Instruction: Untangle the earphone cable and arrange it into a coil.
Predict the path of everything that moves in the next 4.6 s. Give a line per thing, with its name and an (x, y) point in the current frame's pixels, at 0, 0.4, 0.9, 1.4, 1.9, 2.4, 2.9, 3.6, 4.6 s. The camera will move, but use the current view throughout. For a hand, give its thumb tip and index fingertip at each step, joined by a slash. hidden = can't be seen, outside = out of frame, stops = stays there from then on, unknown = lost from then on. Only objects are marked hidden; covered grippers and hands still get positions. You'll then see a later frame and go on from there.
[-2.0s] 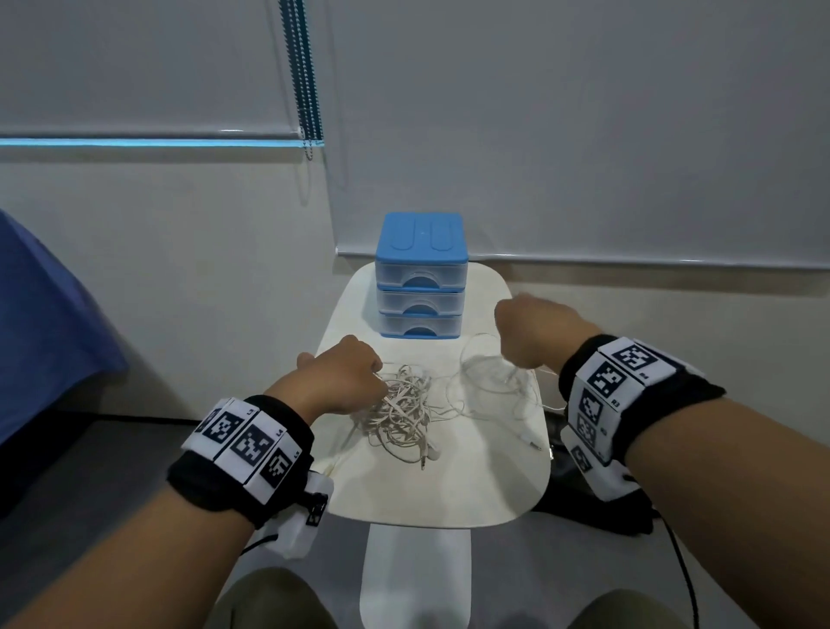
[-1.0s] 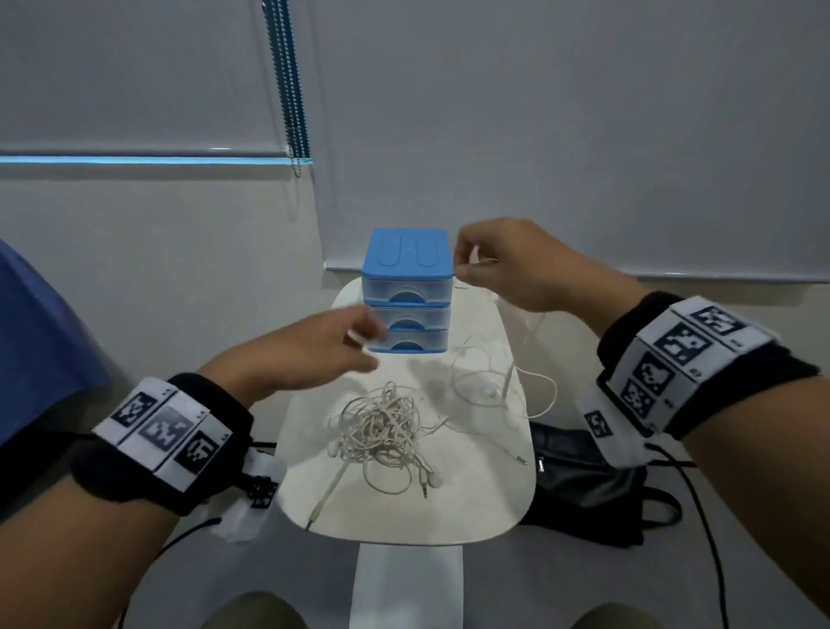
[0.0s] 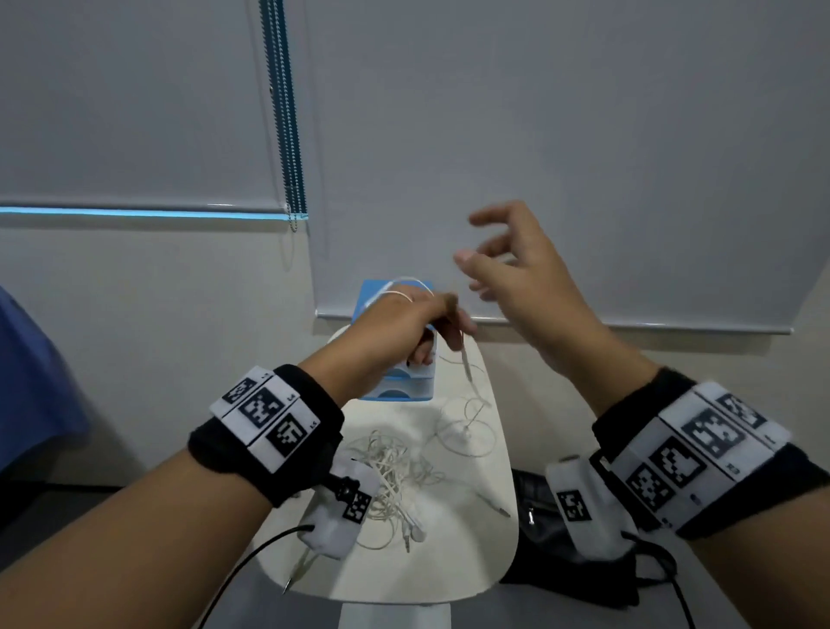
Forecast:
white earphone cable: (462, 370) (459, 348) (427, 317) (468, 323) (427, 263) (424, 303) (404, 365) (411, 365) (418, 294)
left hand: (449, 295)/(468, 332) (419, 288)/(444, 299) (449, 336)/(462, 307) (513, 342)/(508, 382) (419, 238)/(420, 270) (443, 231)/(450, 266) (412, 309)/(411, 342) (413, 324)/(413, 355) (398, 219)/(419, 249)
right hand: (455, 253)/(467, 227) (463, 298)/(468, 330) (430, 266)/(434, 273) (483, 157)/(468, 197) (541, 277)/(547, 283) (396, 354)/(386, 328) (365, 400)/(366, 373) (376, 405)/(367, 408) (386, 369)/(387, 348)

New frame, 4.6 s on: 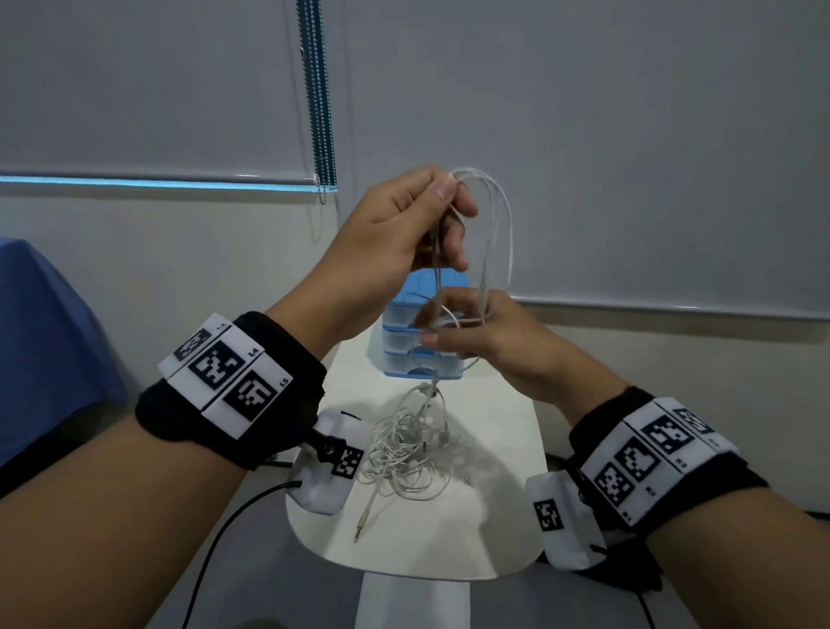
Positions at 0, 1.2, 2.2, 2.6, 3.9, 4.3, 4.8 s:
white earphone cable: (460, 266) (434, 264) (515, 261) (509, 300) (436, 311) (414, 368) (418, 380)
left hand: (443, 183)/(466, 216) (412, 164)/(439, 197) (485, 162)/(509, 193) (503, 197)/(526, 224) (369, 260)/(371, 241) (375, 369)/(381, 372) (370, 377)/(369, 389)
right hand: (423, 345)/(424, 323) (460, 365)/(447, 364) (427, 384)/(413, 392) (411, 386)/(405, 398) (453, 341)/(453, 345) (446, 368)/(447, 373) (467, 384)/(450, 384)

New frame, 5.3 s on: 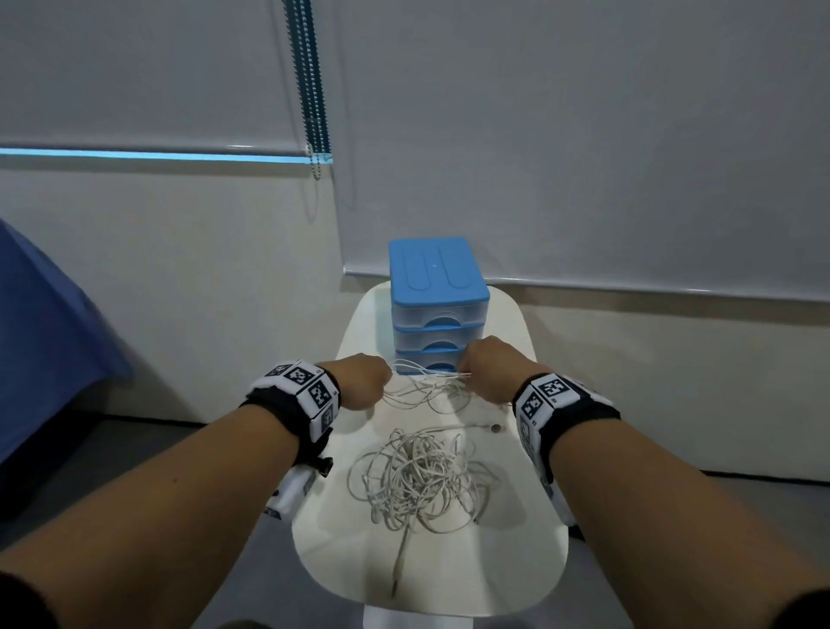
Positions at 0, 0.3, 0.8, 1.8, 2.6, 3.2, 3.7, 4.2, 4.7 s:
white earphone cable: (425, 384) (418, 381) (424, 384) (430, 409) stops
tangled bundle of white earphones: (416, 476) (416, 476) (416, 476) (416, 476) (409, 467) (416, 464) (415, 473) (417, 459) (410, 437)
left hand: (368, 380)/(368, 390) (366, 381)/(371, 381) (366, 373)/(369, 368) (416, 419)/(401, 399) (415, 467)/(409, 446) (420, 474)/(415, 426) (414, 475)/(413, 436) (407, 449)/(411, 426) (383, 444)/(401, 413)
right hand: (470, 374)/(468, 380) (468, 378)/(461, 381) (480, 360)/(481, 325) (480, 378)/(473, 377) (483, 474)/(481, 470) (467, 482)/(455, 496) (479, 458)/(464, 472) (486, 407)/(489, 413) (433, 485)/(433, 490)

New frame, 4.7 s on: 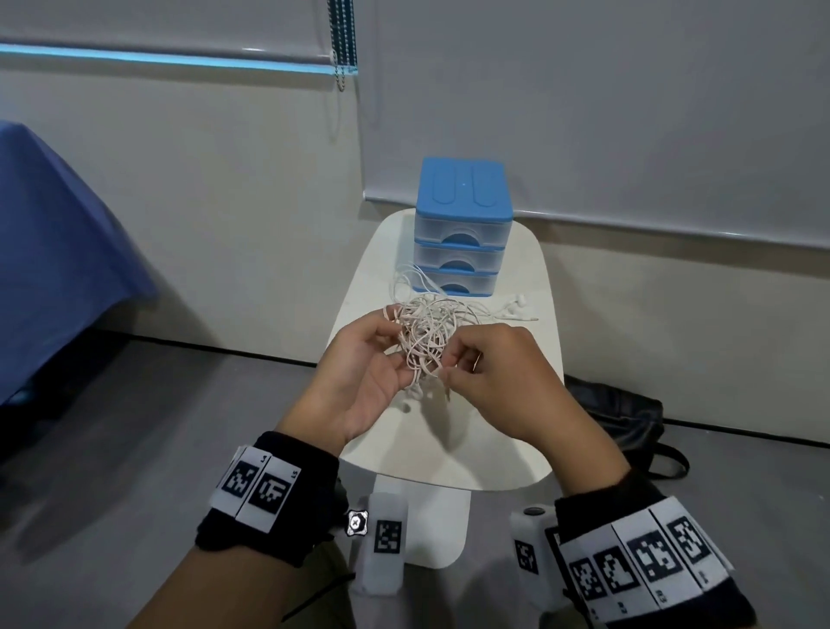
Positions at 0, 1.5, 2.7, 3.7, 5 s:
tangled bundle of white earphones: (428, 335) (444, 319) (442, 297) (439, 299) (450, 332)
left hand: (403, 336)/(420, 311) (434, 324)/(428, 278) (417, 287)/(396, 284) (420, 304)/(420, 260) (414, 326)/(443, 286)
right hand: (447, 375)/(447, 376) (484, 296)/(493, 314) (543, 264)/(551, 263) (523, 333)/(513, 340) (473, 376)/(472, 329)

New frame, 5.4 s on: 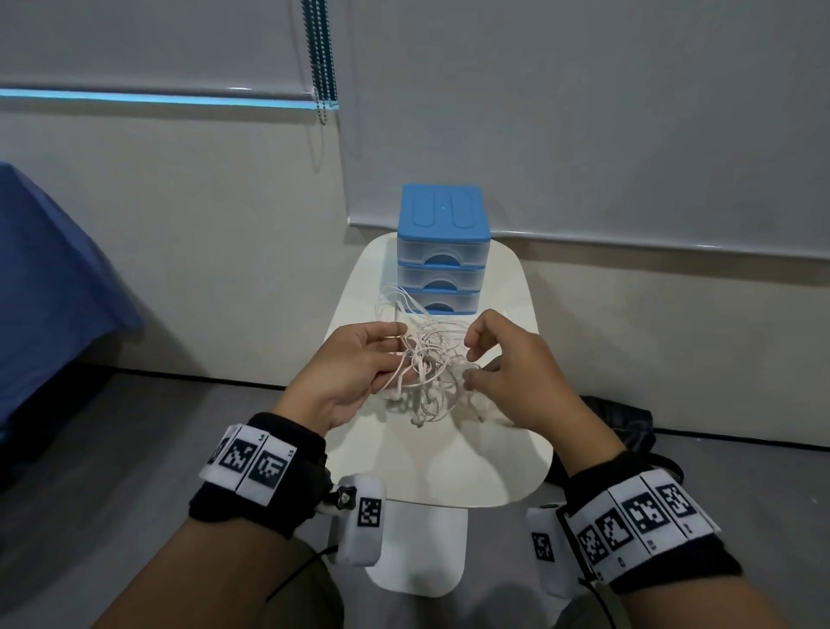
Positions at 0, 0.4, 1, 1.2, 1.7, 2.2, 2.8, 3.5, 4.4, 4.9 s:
tangled bundle of white earphones: (429, 366) (434, 392) (435, 395) (432, 397) (435, 395) (435, 393) (427, 376) (419, 407) (411, 411) (421, 417)
left hand: (405, 365)/(409, 335) (426, 377)/(411, 368) (421, 386)/(428, 382) (430, 388)/(424, 389) (414, 382)/(419, 374) (424, 385)/(422, 388) (430, 304)/(428, 310) (445, 389)/(436, 372) (424, 354)/(419, 369) (422, 352)/(419, 356)
right hand: (468, 377)/(473, 352) (475, 382)/(473, 384) (462, 382)/(463, 391) (446, 387)/(453, 392) (450, 399)/(447, 391) (452, 399)/(457, 393) (436, 340)/(439, 355) (524, 194)/(532, 210) (490, 377)/(484, 383) (434, 401)/(448, 392)

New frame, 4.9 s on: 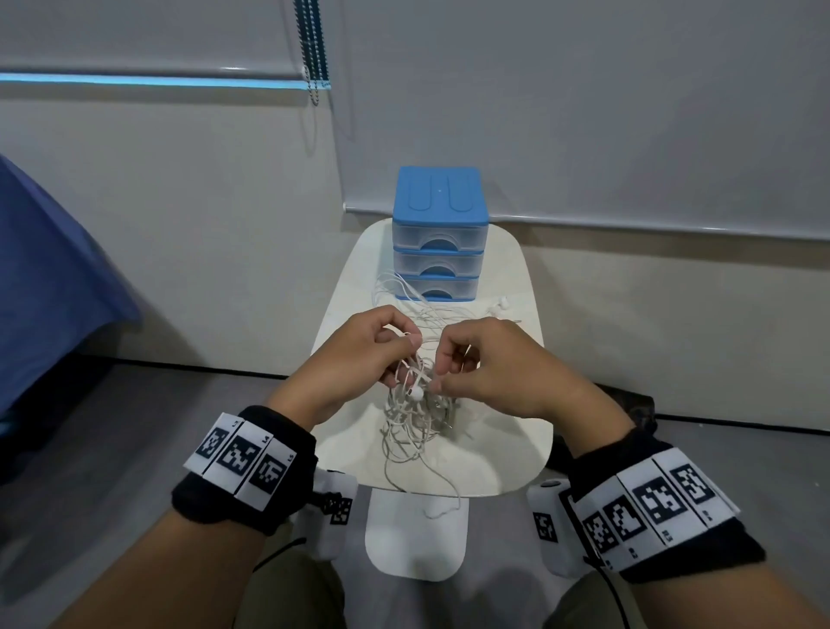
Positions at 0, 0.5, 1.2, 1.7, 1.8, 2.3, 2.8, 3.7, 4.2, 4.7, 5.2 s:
tangled bundle of white earphones: (416, 406) (425, 404) (442, 389) (447, 363) (454, 356) (432, 354) (383, 356) (375, 389) (392, 398) (428, 403) (430, 400)
left hand: (417, 340)/(415, 344) (397, 370)/(414, 364) (439, 347)/(434, 343) (440, 329)/(444, 333) (449, 329)/(448, 335) (453, 312)/(453, 318) (408, 323)/(416, 319) (399, 366)/(403, 356) (431, 362)/(409, 360) (449, 401)/(446, 368) (433, 393)/(437, 375)
right hand: (429, 390)/(444, 381) (443, 381)/(454, 380) (440, 333)/(444, 329) (452, 295)/(458, 310) (453, 274)/(454, 290) (479, 231)/(473, 246) (499, 345)/(523, 340) (615, 166)/(577, 210) (519, 338)/(531, 309) (490, 353)/(481, 339) (482, 357)/(483, 365)

